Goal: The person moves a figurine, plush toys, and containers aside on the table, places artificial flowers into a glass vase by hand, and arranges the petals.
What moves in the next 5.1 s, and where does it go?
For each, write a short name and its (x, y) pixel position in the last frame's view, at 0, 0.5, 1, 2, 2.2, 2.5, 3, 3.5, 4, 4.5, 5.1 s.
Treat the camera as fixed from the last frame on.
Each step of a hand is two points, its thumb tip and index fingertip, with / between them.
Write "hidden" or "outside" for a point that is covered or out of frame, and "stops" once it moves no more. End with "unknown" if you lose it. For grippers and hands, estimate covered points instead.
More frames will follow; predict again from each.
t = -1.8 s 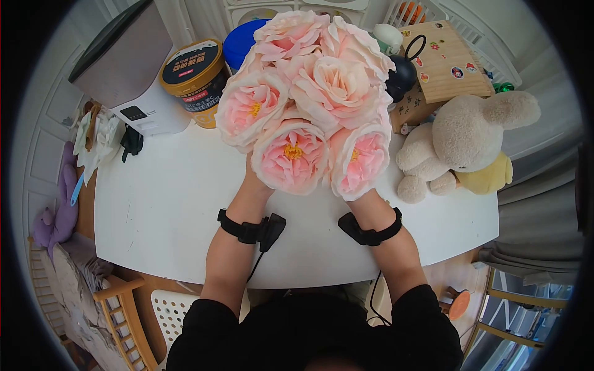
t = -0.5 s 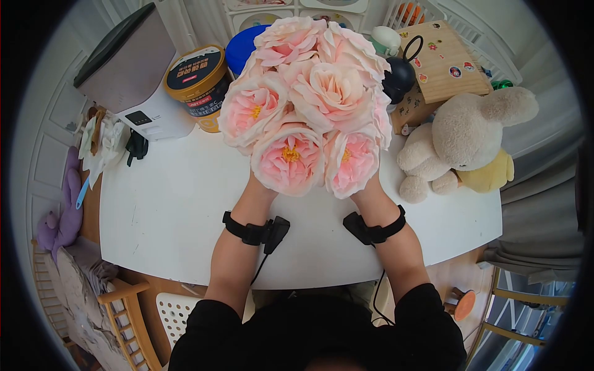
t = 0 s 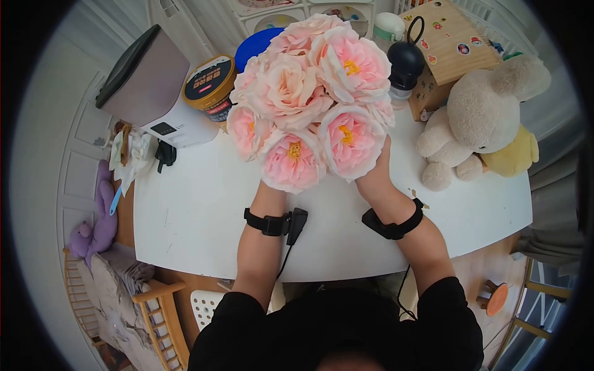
bouquet of pink artificial flowers: (311, 102) (316, 100) (312, 99) (325, 108) (323, 116) (328, 105) (315, 86) (326, 65) (310, 92) (307, 96) (334, 115)
clear glass vase: hidden hidden hidden hidden hidden hidden (327, 171) (335, 190) hidden hidden hidden
left hand: (276, 124)/(292, 117) (281, 142)/(293, 120) (291, 140)/(285, 117) (283, 148)/(284, 127) (285, 144)/(284, 122) (302, 139)/(298, 116) (333, 148)/(321, 120) (356, 176)/(342, 120) (332, 148)/(312, 121) (332, 149)/(320, 124) (333, 154)/(328, 131)
right hand: (341, 137)/(344, 111) (330, 149)/(343, 112) (338, 137)/(345, 104) (352, 127)/(345, 105) (350, 125)/(350, 98) (349, 120)/(350, 97) (344, 135)/(343, 104) (348, 201)/(324, 139) (324, 184)/(317, 139) (328, 165)/(326, 120) (376, 152)/(371, 121)

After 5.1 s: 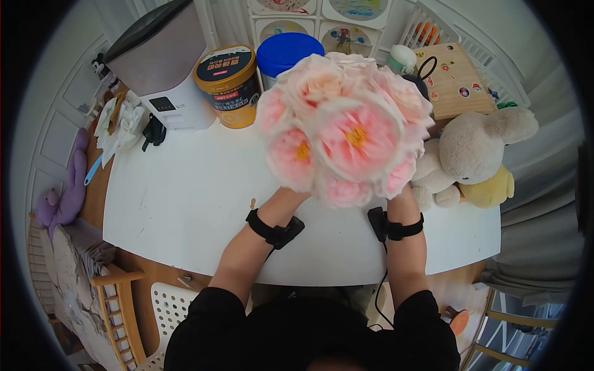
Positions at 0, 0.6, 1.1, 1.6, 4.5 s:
bouquet of pink artificial flowers: (343, 128) (331, 119) (349, 124) (327, 115) (394, 120)
left hand: (333, 163)/(332, 141) (315, 151)/(317, 128) (300, 213)/(305, 197) (302, 163)/(283, 133) unknown
right hand: (370, 169)/(370, 140) (414, 175)/(418, 162) (393, 202)/(393, 195) (355, 190)/(343, 152) (395, 163)/(400, 145)

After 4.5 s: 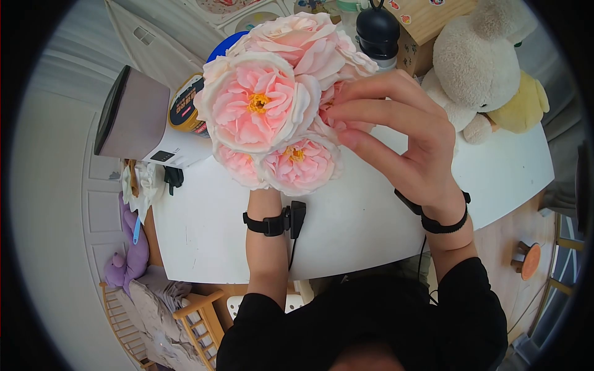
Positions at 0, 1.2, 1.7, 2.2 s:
right hand: (350, 136)/(337, 115) (346, 133)/(345, 117) (355, 120)/(359, 103) (363, 147)/(365, 132)

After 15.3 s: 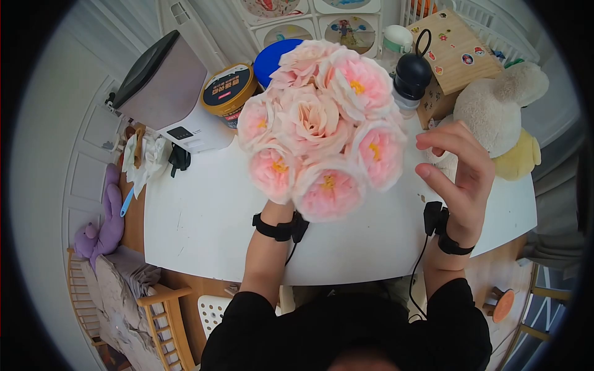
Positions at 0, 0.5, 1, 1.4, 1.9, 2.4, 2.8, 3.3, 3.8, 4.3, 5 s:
bouquet of pink artificial flowers: hidden hidden (329, 129) (329, 129) (340, 136) (337, 136) (337, 138) (337, 138) (335, 137) (327, 124) (334, 113)
right hand: (420, 171)/(423, 141) (418, 172)/(423, 145) (430, 124)/(426, 101) (359, 103)/(341, 87) (359, 90)/(361, 79) (365, 85)/(363, 80) (362, 93)/(361, 88) (362, 86)/(361, 85) (395, 82)/(385, 74) (469, 194)/(471, 171) (443, 144)/(442, 124)

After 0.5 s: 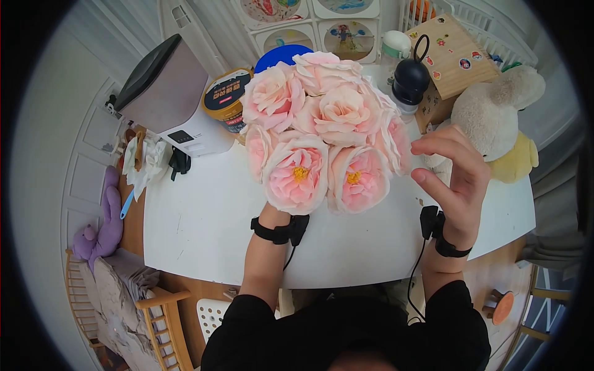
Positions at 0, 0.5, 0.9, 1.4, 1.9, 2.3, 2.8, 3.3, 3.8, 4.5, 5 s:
bouquet of pink artificial flowers: hidden (329, 135) (329, 135) (340, 141) (337, 141) (337, 143) (337, 143) (335, 143) (326, 129) (333, 118) (331, 113)
right hand: (415, 176)/(420, 150) (427, 129)/(423, 107) (358, 110)/(341, 94) (359, 97)/(360, 86) (364, 92)/(362, 87) (361, 100)/(360, 95) (361, 93)/(361, 92) (393, 89)/(383, 81) (465, 196)/(467, 174) (440, 148)/(440, 129) (402, 145)/(401, 117)

